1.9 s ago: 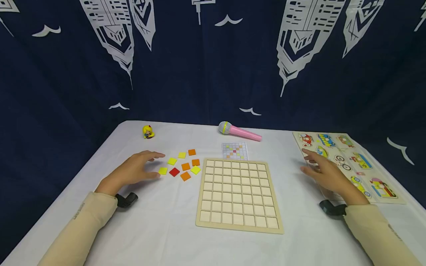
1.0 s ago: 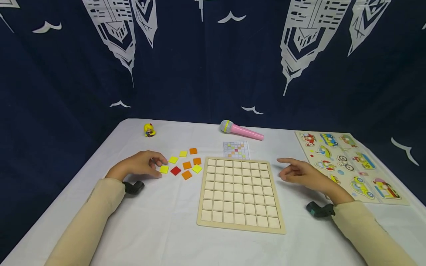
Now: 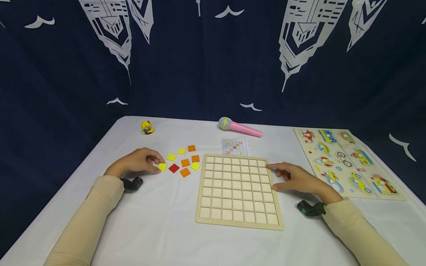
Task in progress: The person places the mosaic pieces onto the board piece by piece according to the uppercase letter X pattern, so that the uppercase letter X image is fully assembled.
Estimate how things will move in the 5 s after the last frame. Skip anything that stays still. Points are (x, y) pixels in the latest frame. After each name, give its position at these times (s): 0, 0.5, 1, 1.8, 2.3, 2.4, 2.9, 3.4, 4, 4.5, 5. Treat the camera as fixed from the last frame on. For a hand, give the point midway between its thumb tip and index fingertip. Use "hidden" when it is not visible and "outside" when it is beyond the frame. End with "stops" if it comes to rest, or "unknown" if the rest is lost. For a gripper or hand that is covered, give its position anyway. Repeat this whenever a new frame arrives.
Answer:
yellow square mosaic tile: (162, 167) (162, 166) (168, 162) (192, 162) (205, 162) (208, 162) (216, 165) stops
left hand: (166, 169) (166, 168) (172, 164) (196, 164) (208, 165) (211, 165) (219, 167) (222, 167) (220, 165) (206, 167) (189, 168)

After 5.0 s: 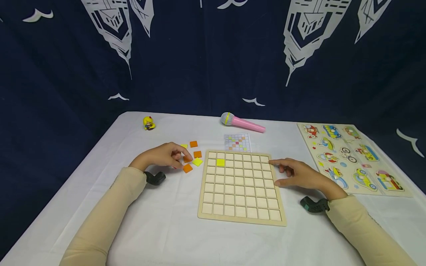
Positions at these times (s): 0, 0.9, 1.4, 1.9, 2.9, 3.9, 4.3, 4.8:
orange square mosaic tile: (188, 168) (188, 168) (190, 167) (198, 162) (226, 162) (253, 160) (256, 163) (257, 165)
left hand: (191, 164) (190, 168) (191, 168) (199, 164) (227, 164) (255, 161) (258, 164) (258, 166)

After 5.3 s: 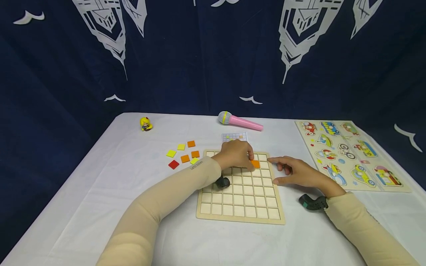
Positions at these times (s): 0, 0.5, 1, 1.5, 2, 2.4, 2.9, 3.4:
left hand: (257, 166) (254, 163) (234, 164) (210, 155) (188, 141) (179, 141) (175, 150) (174, 153)

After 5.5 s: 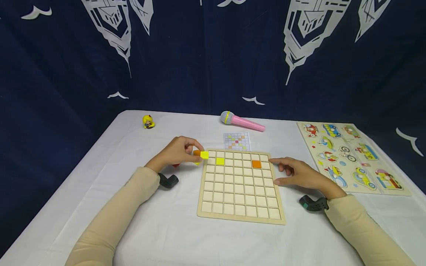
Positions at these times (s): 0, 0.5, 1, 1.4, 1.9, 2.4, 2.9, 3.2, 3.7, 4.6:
yellow square mosaic tile: (204, 155) (213, 161) (224, 166) (228, 168) stops
left hand: (207, 157) (217, 162) (227, 168) (230, 169) (232, 171) (232, 171) (216, 154) (202, 147) (191, 155) (190, 156)

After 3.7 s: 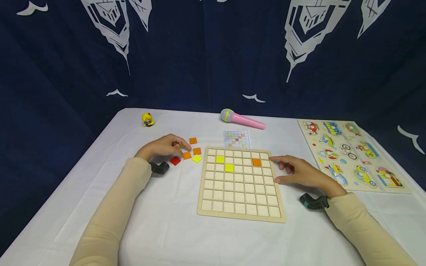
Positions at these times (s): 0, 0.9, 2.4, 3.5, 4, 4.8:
orange square mosaic tile: (187, 155) (187, 154) (196, 148) (227, 157) (242, 161) (248, 168)
left hand: (191, 153) (189, 155) (198, 149) (229, 158) (243, 162) (249, 169)

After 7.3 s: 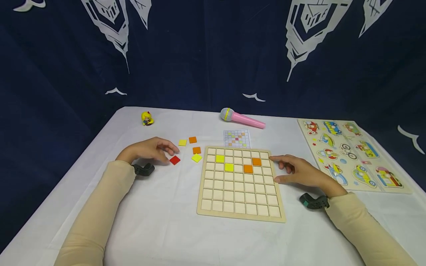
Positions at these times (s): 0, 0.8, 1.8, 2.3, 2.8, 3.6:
red square mosaic tile: (175, 160) (176, 159) (197, 157) (212, 166) (227, 169) (239, 176)
left hand: (179, 158) (179, 160) (198, 159) (214, 167) (229, 170) (241, 178)

